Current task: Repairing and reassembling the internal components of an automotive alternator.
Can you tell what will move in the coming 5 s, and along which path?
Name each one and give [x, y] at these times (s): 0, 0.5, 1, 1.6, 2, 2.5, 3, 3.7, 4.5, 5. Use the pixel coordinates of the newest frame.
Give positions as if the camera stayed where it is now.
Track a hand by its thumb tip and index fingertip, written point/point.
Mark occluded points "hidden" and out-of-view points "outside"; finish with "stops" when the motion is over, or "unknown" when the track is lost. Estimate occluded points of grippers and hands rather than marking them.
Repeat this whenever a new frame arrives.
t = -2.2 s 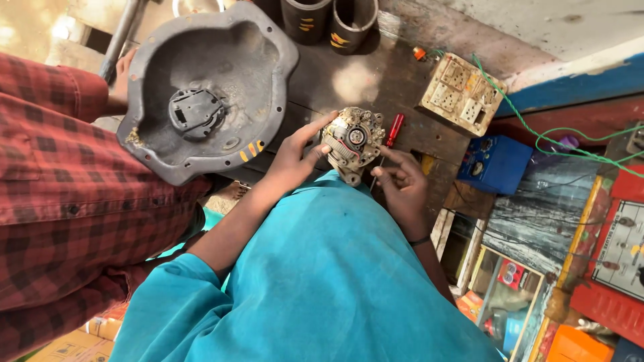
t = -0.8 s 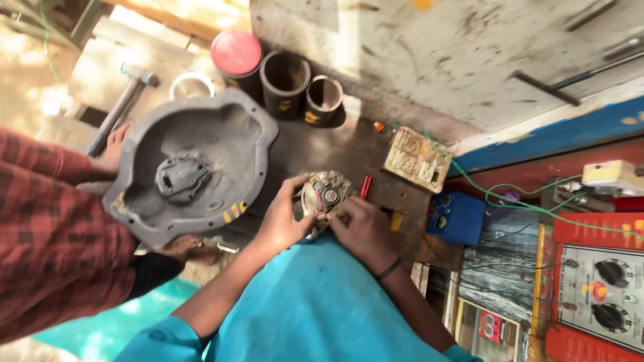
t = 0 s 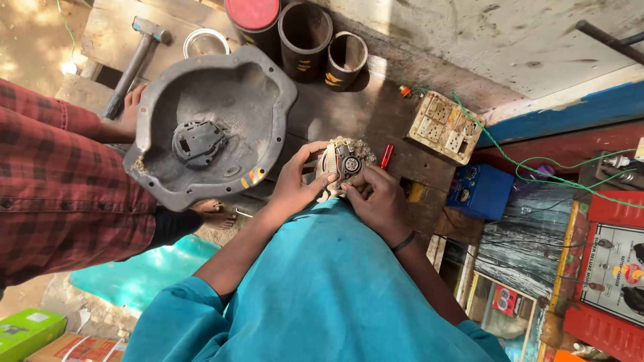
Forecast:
metal alternator: [346, 166] [346, 156] [342, 158] [348, 157] [344, 154] [344, 151] [341, 147] [341, 150] [340, 152] [334, 149]
left hand: [335, 177]/[328, 145] [322, 188]/[322, 175] [338, 191]/[324, 146] [346, 188]/[348, 150] [340, 183]/[345, 150] [331, 173]/[333, 154] [329, 172]/[325, 162] [327, 174]/[326, 168] [326, 174]/[325, 167] [314, 173]/[315, 160]
right hand: [344, 186]/[356, 188] [374, 162]/[377, 156] [372, 144]/[369, 137] [370, 142]/[368, 134] [368, 140]/[368, 132] [372, 160]/[380, 145] [352, 174]/[367, 147] [359, 175]/[369, 147] [362, 172]/[368, 148] [345, 183]/[360, 153]

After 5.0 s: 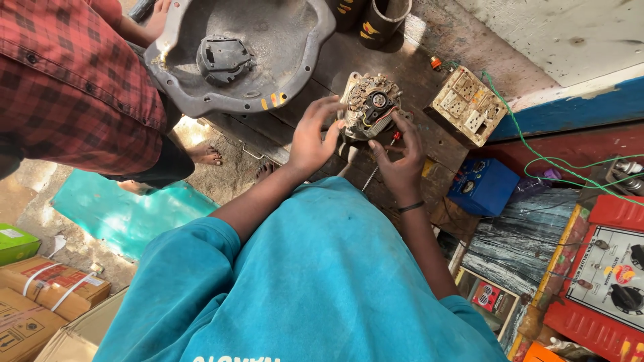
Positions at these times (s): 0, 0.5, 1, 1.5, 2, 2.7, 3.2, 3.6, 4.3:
metal alternator: [370, 105] [370, 105] [370, 105] [380, 111] [382, 111] [386, 110] [386, 113] [378, 124] [379, 127]
red-handled screwdriver: [394, 140] [394, 140] [394, 140] [537, 128] [478, 118] [452, 129] [438, 126] [435, 110] [467, 77]
left hand: [341, 124]/[345, 110] [300, 136]/[298, 127] [316, 130]/[319, 123] [379, 127]/[375, 104] [377, 131]/[370, 114] [379, 131]/[375, 119] [378, 131]/[373, 129] [373, 150]/[364, 83] [361, 157]/[366, 92]
right hand: [370, 142]/[394, 113] [380, 150]/[390, 151] [377, 173]/[376, 172] [424, 133]/[431, 127] [393, 124]/[399, 117] [388, 126]/[389, 116] [405, 118]/[432, 75] [504, 123]/[424, 103] [511, 69]/[458, 83]

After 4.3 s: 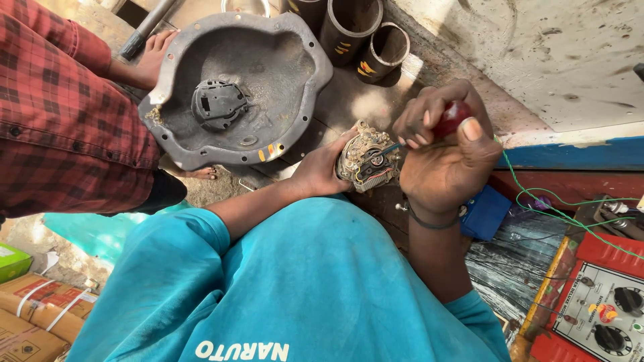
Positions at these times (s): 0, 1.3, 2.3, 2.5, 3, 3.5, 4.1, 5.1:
red-handled screwdriver: [435, 128] [443, 141] [434, 148] [435, 147] [427, 128] [437, 124] [427, 142] [449, 161]
left hand: [352, 185]/[357, 125] [336, 171]/[334, 160] [332, 163]/[331, 170] [324, 155]/[323, 159] [289, 108]/[281, 103] [402, 149]/[406, 137] [404, 162]/[417, 150] [360, 175]/[389, 129]
right hand: [472, 122]/[432, 128] [545, 109]/[479, 128] [499, 135]/[441, 146] [492, 137]/[435, 148] [486, 107]/[436, 119] [491, 82]/[450, 113] [518, 122]/[456, 135] [525, 166]/[484, 160]

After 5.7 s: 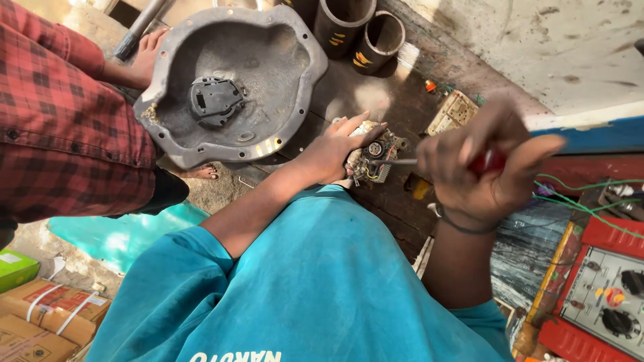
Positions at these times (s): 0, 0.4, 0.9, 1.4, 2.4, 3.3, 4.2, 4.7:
red-handled screwdriver: [448, 162] [446, 148] [416, 151] [426, 150] [425, 144] [431, 154] [428, 147] [427, 137]
left hand: [359, 168]/[384, 125] [361, 166]/[388, 128] [358, 165]/[384, 130] [344, 163]/[385, 132] [420, 160]/[433, 135] [414, 167]/[430, 153] [419, 169]/[403, 150] [431, 168]/[419, 135]
right hand: [568, 137]/[482, 151] [535, 148]/[456, 151] [394, 147]/[410, 138] [415, 147]/[425, 134] [473, 162]/[500, 107] [477, 147]/[495, 115] [448, 144]/[445, 122] [380, 172]/[392, 157]

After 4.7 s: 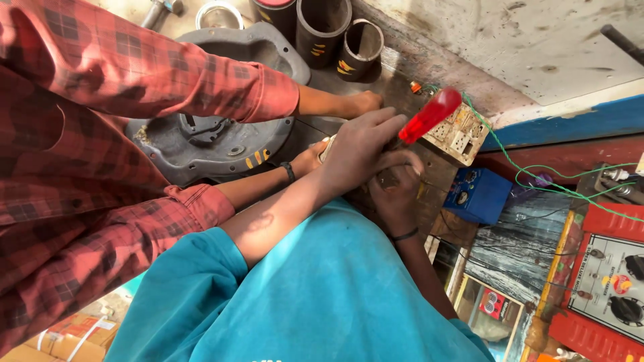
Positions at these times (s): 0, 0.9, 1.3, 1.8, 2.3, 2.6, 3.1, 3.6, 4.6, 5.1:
red-handled screwdriver: [408, 135] [423, 150] [392, 143] [313, 162] [227, 177] [224, 202] [307, 168] [418, 191] [409, 150] [427, 155]
left hand: [415, 164]/[400, 134] [389, 162]/[387, 145] [382, 160]/[372, 150] [337, 174]/[322, 166] [266, 197]/[245, 195] [236, 208]/[230, 204] [285, 195]/[281, 186] [351, 194]/[354, 188] [363, 165]/[372, 157] [364, 166]/[373, 158]
right hand: [370, 173]/[379, 158] [365, 171]/[378, 165] [372, 171]/[378, 166] [371, 162]/[374, 160] [290, 148]/[284, 148] [281, 145]/[272, 139] [322, 152]/[297, 139] [550, 195]/[465, 200] [458, 148]/[422, 138] [504, 146]/[447, 151]

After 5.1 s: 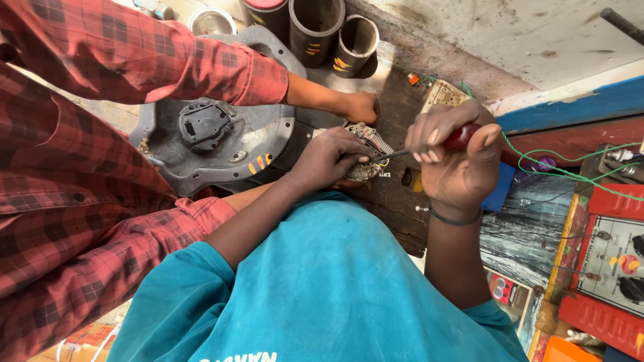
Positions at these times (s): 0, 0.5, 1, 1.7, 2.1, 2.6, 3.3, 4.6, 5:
red-handled screwdriver: [425, 147] [408, 157] [399, 158] [405, 151] [401, 146] [406, 145] [411, 153] [403, 142] [405, 147]
left hand: [363, 163]/[372, 153] [357, 158]/[365, 155] [344, 156]/[363, 154] [387, 160]/[401, 148] [374, 165]/[391, 146] [379, 165]/[375, 152] [375, 164]/[381, 144] [374, 164]/[377, 153] [377, 165]/[379, 154]
right hand: [499, 132]/[443, 141] [494, 134]/[451, 148] [475, 120]/[447, 153] [478, 111]/[416, 128] [394, 153]/[410, 134] [389, 154]/[396, 143] [381, 160]/[388, 135] [383, 156]/[387, 140] [390, 157]/[395, 131]

